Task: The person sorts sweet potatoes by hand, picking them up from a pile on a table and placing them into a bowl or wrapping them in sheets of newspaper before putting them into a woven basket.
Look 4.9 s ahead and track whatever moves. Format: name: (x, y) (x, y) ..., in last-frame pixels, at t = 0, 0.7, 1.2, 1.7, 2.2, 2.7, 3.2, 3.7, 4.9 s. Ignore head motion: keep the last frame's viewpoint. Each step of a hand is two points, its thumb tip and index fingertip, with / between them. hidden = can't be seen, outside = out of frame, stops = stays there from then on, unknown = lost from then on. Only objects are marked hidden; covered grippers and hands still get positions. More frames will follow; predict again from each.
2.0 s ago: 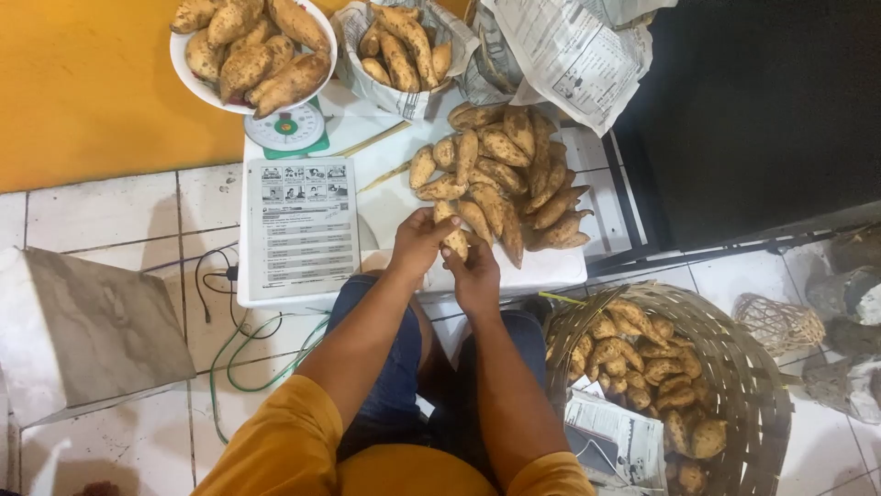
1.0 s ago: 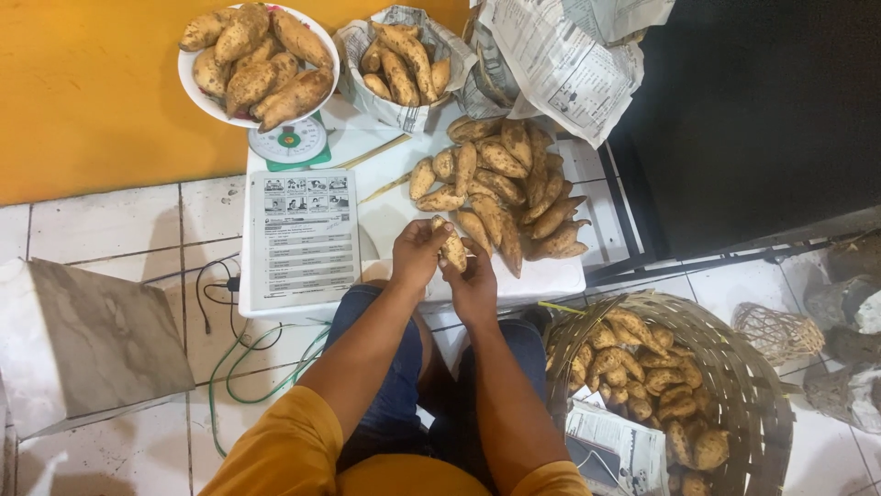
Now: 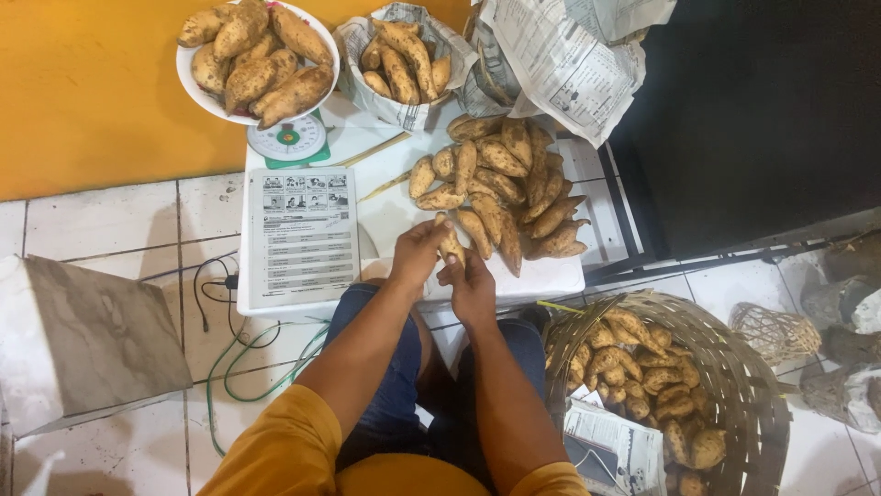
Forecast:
pale speckled sweet potato: (449, 244) (451, 251) (465, 258) (475, 253) (459, 246) (458, 259) (477, 251) (454, 234) (472, 255)
left hand: (450, 226)/(449, 228) (449, 236)/(458, 246) (472, 253)/(466, 266) (482, 262)/(477, 261) (455, 234)/(449, 238) (463, 238)/(466, 254) (472, 256)/(465, 259) (465, 248)/(458, 244) (466, 239)/(471, 262)
right hand: (453, 257)/(449, 254) (475, 249)/(478, 243) (484, 249)/(494, 243) (495, 247)/(492, 244) (459, 257)/(473, 240) (472, 250)/(482, 235) (484, 251)/(492, 245) (460, 261)/(470, 235) (485, 243)/(482, 233)

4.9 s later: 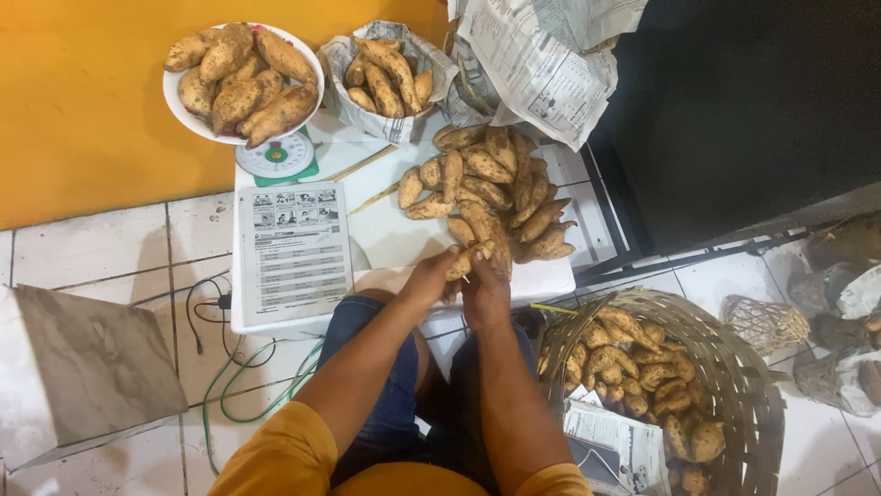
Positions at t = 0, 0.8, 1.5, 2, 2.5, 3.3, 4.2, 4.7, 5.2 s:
pale speckled sweet potato: (463, 263) (461, 266) (460, 270) (456, 267) (439, 244) (233, 59) (272, 86) stops
long tapered sweet potato: (500, 245) (500, 245) (500, 245) (500, 245) (500, 245) (500, 245) (500, 245) (495, 226) (483, 234)
left hand: (456, 247)/(462, 270) (458, 241)/(460, 276) (457, 251)/(459, 279) (471, 281)/(461, 256) (447, 250)/(440, 245) (292, 83)/(274, 67) (435, 239)/(436, 239) (437, 245)/(439, 248) (445, 244)/(443, 246)
right hand: (474, 250)/(471, 241) (481, 250)/(476, 247) (482, 250)/(476, 245) (477, 255)/(480, 247) (474, 250)/(459, 253) (457, 258)/(444, 262) (472, 256)/(468, 256) (468, 226)/(481, 201) (479, 231)/(486, 212)

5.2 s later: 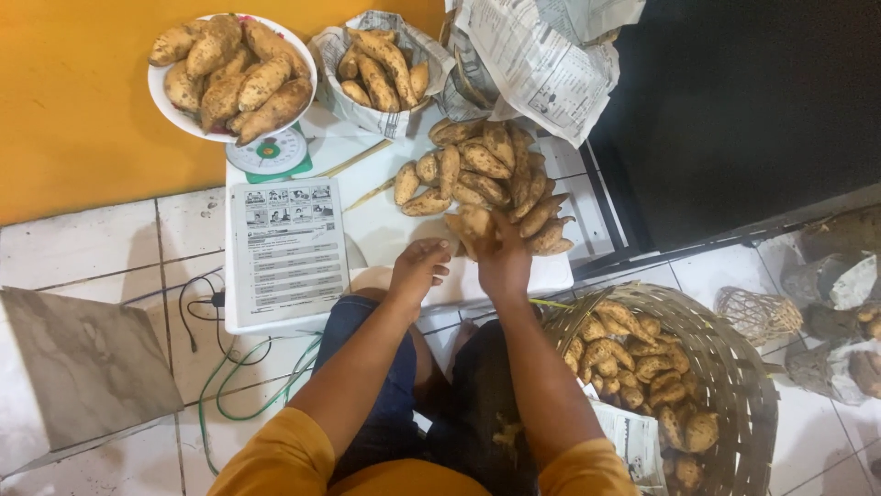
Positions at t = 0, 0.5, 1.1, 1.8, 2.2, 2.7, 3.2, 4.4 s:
long tapered sweet potato: (486, 237) (456, 256) (474, 261) (472, 277) (470, 271) (476, 285) (473, 276) (464, 257)
left hand: (445, 246)/(443, 247) (447, 244)/(438, 246) (474, 273)/(470, 260) (476, 273)/(476, 292) (482, 285)/(470, 280) (485, 276)/(484, 270) (468, 265)/(472, 266) (469, 272)/(464, 258)
right hand: (480, 233)/(488, 213) (459, 272)/(471, 250) (482, 257)/(484, 249) (489, 255)/(482, 256) (491, 259)/(487, 261) (495, 261)/(487, 259) (486, 264)/(488, 264) (524, 258)/(521, 266)

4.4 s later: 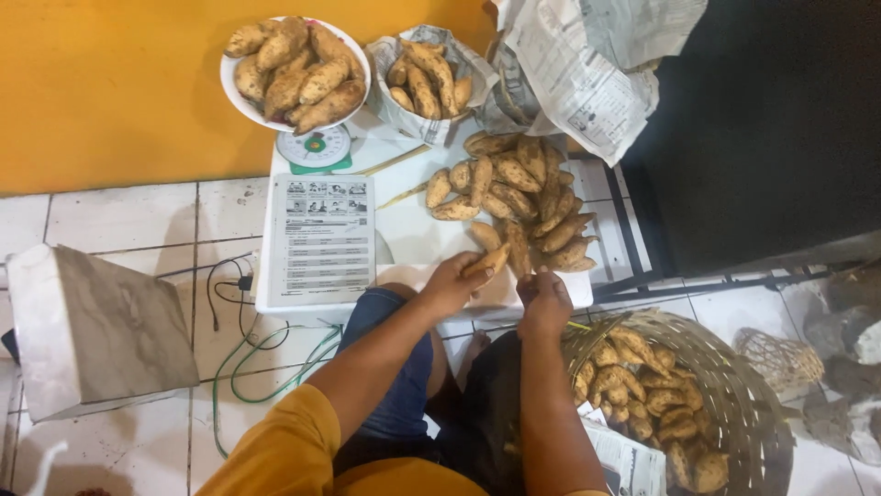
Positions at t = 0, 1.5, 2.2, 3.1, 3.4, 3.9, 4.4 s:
long tapered sweet potato: (489, 262) (305, 52) (319, 50) (304, 59) stops
smooth curved sweet potato: (486, 236) (486, 236) (486, 236) (489, 252) (497, 252) (498, 276) (502, 303)
left hand: (493, 276)/(489, 262) (307, 55)/(296, 32) (325, 66)/(325, 39) (478, 250)/(482, 237) (497, 275)/(484, 263) (506, 312)/(498, 292) (499, 337)/(497, 325)
right hand: (547, 268)/(544, 276) (521, 267)/(512, 272) (523, 267)/(514, 271) (527, 270)/(521, 272) (518, 259)/(526, 251) (499, 268)/(507, 263) (522, 251)/(515, 269)

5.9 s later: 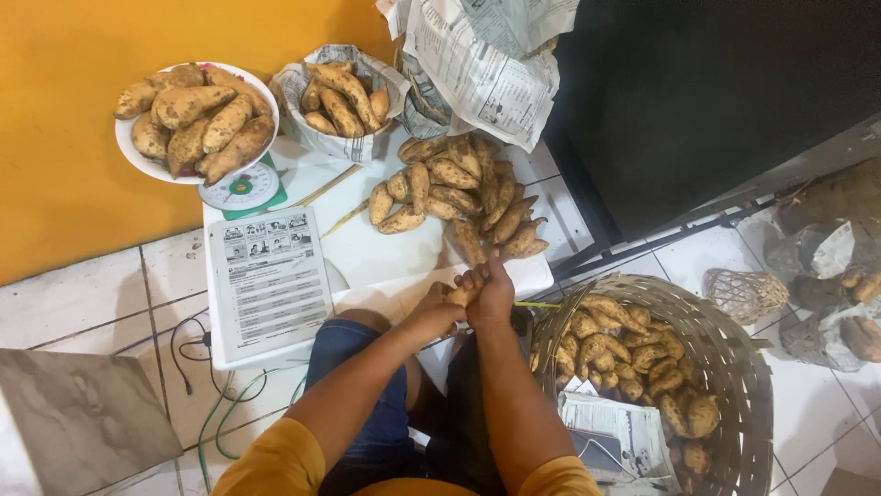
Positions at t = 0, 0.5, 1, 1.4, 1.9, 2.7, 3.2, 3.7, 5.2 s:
smooth curved sweet potato: (461, 293) (459, 303) (463, 313) (456, 299) (407, 264) (430, 261) (425, 253) (428, 259) (442, 282)
left hand: (466, 315)/(453, 296) (459, 328)/(459, 308) (461, 345)/(455, 340) (457, 323)/(450, 290) (410, 248)/(419, 256) (422, 248)/(422, 264) (436, 253)/(425, 245) (426, 256)/(416, 252) (447, 268)/(449, 288)
right hand: (500, 252)/(491, 276) (490, 251)/(485, 283) (481, 255)/(483, 288) (478, 250)/(474, 278) (439, 266)/(440, 264) (454, 260)/(445, 259) (450, 258)/(430, 274) (441, 263)/(443, 258) (459, 261)/(467, 249)

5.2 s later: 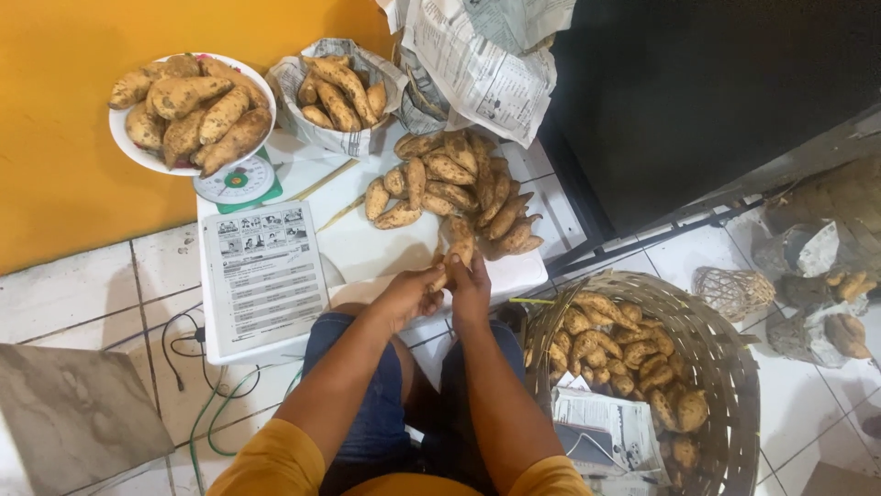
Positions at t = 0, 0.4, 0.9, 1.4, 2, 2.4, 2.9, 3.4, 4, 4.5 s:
smooth curved sweet potato: (439, 278) (462, 273) (453, 281) (422, 262) (447, 292) (247, 214) (123, 116) (135, 117) (136, 128) (136, 128)
left hand: (444, 264)/(446, 284) (448, 277)/(444, 296) (447, 274)/(442, 285) (430, 262)/(434, 275) (448, 290)/(448, 307) (242, 217)/(249, 213) (134, 140)/(111, 116) (160, 143)/(107, 120) (336, 236)/(317, 226) (444, 259)/(433, 248)
right hand: (456, 257)/(464, 245) (454, 266)/(464, 261) (489, 260)/(477, 268) (430, 275)/(428, 258) (474, 264)/(464, 273) (445, 268)/(439, 265) (414, 281)/(411, 282) (419, 280)/(415, 280) (417, 286)/(418, 283) (412, 293)/(415, 295)

